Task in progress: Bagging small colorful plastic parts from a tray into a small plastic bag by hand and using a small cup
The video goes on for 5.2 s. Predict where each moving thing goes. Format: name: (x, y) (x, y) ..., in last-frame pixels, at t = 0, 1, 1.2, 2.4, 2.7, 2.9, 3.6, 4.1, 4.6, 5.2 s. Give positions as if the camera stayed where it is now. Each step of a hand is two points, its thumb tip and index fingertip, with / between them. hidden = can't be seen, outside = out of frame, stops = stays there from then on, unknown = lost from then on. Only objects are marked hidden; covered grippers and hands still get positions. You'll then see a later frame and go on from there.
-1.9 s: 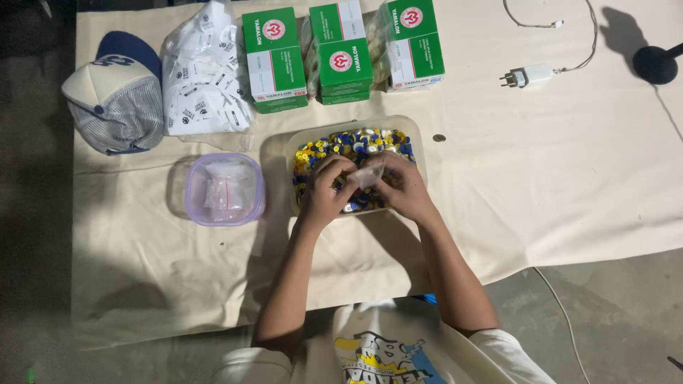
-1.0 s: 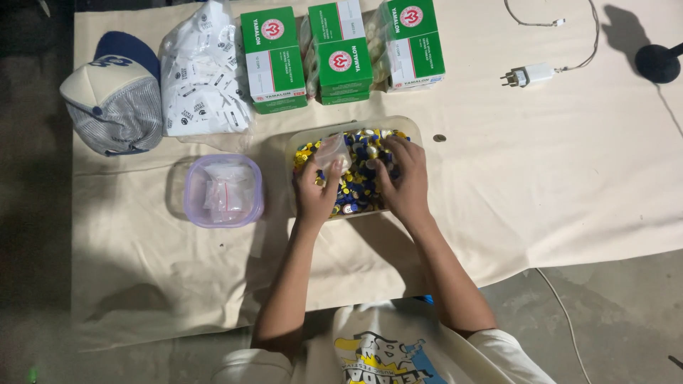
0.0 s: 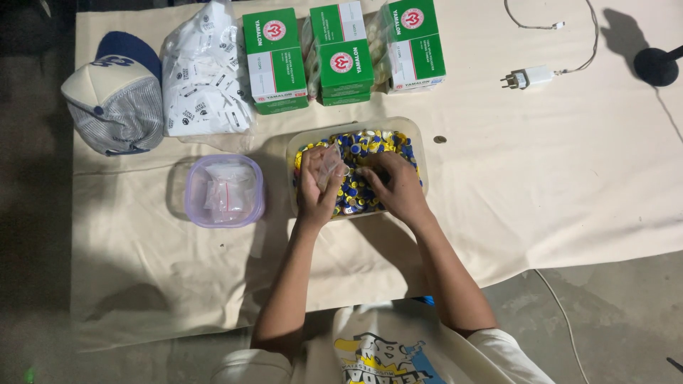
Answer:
small clear zip bag: (329, 167) (344, 167) (342, 166) (346, 181) (394, 164) (402, 164) (389, 169) (365, 157) (375, 162) (366, 154)
left hand: (340, 168)/(328, 151) (356, 184)/(343, 137) (350, 175)/(344, 139) (370, 178)/(346, 175) (381, 182)/(357, 175) (365, 175)/(354, 186) (361, 168)/(361, 165) (358, 169)/(353, 167) (365, 176)/(361, 171) (362, 171)/(353, 177)
right hand: (364, 169)/(364, 164) (380, 165)/(375, 155) (389, 168)/(378, 155) (365, 199)/(364, 165) (387, 175)/(388, 170) (391, 173)/(398, 168) (380, 176)/(393, 169) (365, 174)/(374, 176) (369, 171)/(381, 174) (373, 171)/(376, 167)

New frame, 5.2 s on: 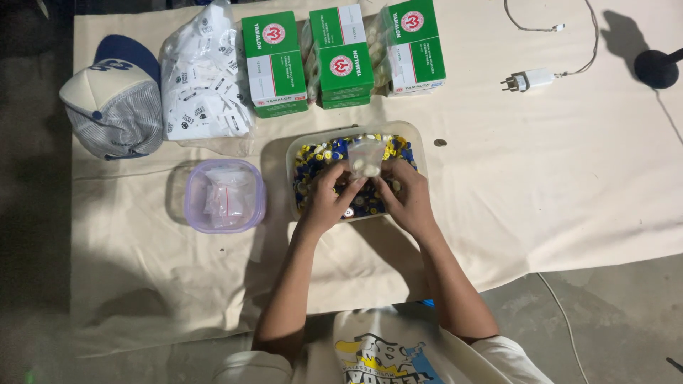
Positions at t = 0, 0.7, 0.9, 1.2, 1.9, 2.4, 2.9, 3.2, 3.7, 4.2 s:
small clear zip bag: (366, 159) (368, 166) (363, 164) (368, 162) (357, 167) (367, 167) (364, 179) (355, 172) (358, 193) (355, 173)
left hand: (362, 176)/(353, 183) (363, 179)/(349, 189) (362, 182)/(349, 191) (364, 176)/(357, 191) (358, 175)/(358, 164) (370, 177)/(354, 192) (366, 181)/(364, 171) (364, 184)/(358, 168) (366, 193)/(364, 177) (366, 181)/(360, 168)

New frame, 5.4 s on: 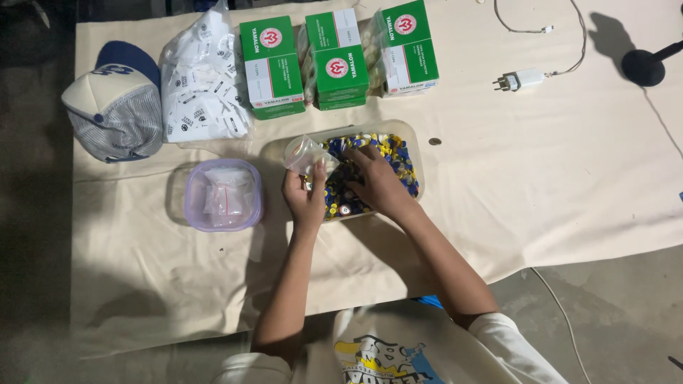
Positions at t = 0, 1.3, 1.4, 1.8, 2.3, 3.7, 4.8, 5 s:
small clear zip bag: (307, 157) (345, 167) (349, 169) (353, 178) (340, 163) (338, 162) (339, 164) (347, 169)
left hand: (323, 164)/(317, 160) (356, 168)/(347, 164) (354, 175)/(345, 170) (358, 171)/(355, 177) (350, 167)/(343, 162) (349, 169)/(341, 166) (351, 169)/(344, 165) (357, 173)/(348, 172)
right hand: (352, 185)/(344, 151) (385, 152)/(378, 150) (383, 152)/(375, 150) (364, 164)/(357, 160) (377, 192)/(375, 190) (382, 187)/(375, 176) (393, 171)/(386, 164) (386, 172)/(380, 165)

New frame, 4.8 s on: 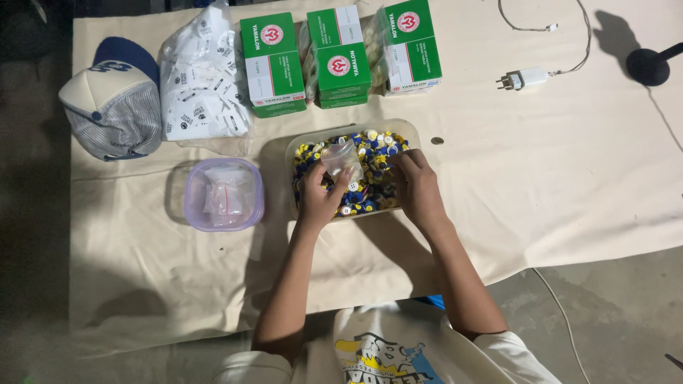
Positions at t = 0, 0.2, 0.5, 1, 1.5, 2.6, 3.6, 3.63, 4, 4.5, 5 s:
small clear zip bag: (341, 162) (349, 167) (359, 174) (358, 181) (375, 174) (386, 165) (301, 146) (301, 146) (302, 146) (259, 159) (259, 158)
left hand: (354, 167)/(346, 163) (359, 171)/(350, 170) (355, 176)/(356, 172) (367, 176)/(360, 179) (373, 187)/(363, 175) (371, 197)/(379, 158) (322, 156)/(310, 144) (322, 156)/(310, 144) (323, 156)/(311, 148) (290, 159)/(271, 153) (287, 157)/(269, 150)
right hand: (395, 169)/(388, 162) (388, 170)/(382, 163) (384, 157)/(381, 156) (369, 170)/(362, 170) (387, 165)/(393, 158) (393, 162)/(402, 163) (377, 174)/(358, 153) (377, 170)/(361, 149) (365, 156)/(352, 148) (323, 207)/(316, 192) (318, 186)/(319, 185)

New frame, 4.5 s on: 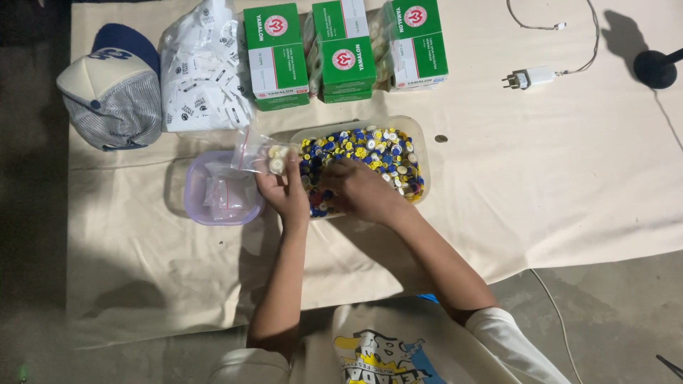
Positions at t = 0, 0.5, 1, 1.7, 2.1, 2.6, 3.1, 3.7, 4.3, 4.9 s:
small clear zip bag: (263, 154) (262, 152) (284, 145) (342, 146) (357, 151) (358, 162) (348, 163) (355, 162) (362, 173) (362, 170)
left hand: (294, 154)/(274, 148) (291, 152)/(272, 145) (311, 152)/(297, 145) (362, 154)/(354, 146) (369, 156)/(354, 157) (361, 163)/(358, 157) (365, 162)/(357, 143) (372, 170)/(359, 139) (384, 189)/(371, 153) (382, 184)/(366, 156)
right hand: (326, 204)/(320, 188) (321, 182)/(322, 181) (364, 155)/(352, 153) (388, 160)/(380, 153) (387, 161)/(378, 157) (384, 161)/(375, 160) (380, 165)/(375, 155) (377, 173)/(369, 163) (381, 162)/(380, 155) (383, 153)/(384, 148)

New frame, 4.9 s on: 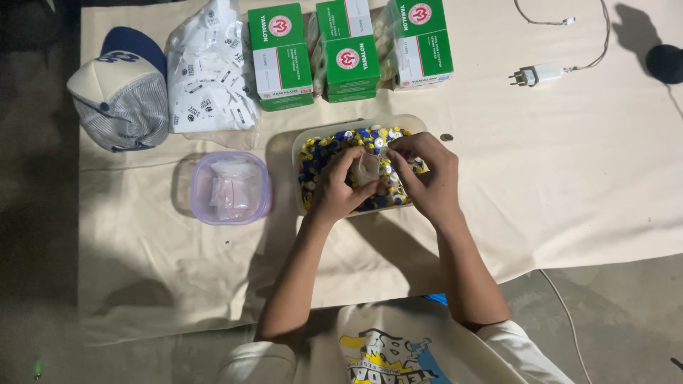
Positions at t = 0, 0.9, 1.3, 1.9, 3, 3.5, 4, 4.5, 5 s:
small clear zip bag: (365, 169) (343, 161) (348, 162) (358, 166) (382, 168) (378, 174) (377, 178) (372, 184) (376, 185)
left hand: (385, 183)/(369, 154) (356, 164)/(345, 143) (367, 167)/(352, 142) (380, 173)/(360, 147) (375, 187)/(365, 161) (361, 182)/(361, 169) (366, 185)/(366, 175) (367, 185)/(363, 186) (365, 187)/(361, 186)
right hand: (386, 151)/(387, 146) (386, 186)/(379, 175) (390, 174)/(382, 169) (386, 154)/(391, 150) (374, 186)/(386, 189) (371, 191)/(368, 174) (371, 185)/(379, 183) (376, 186)/(368, 179) (373, 191)/(377, 189)

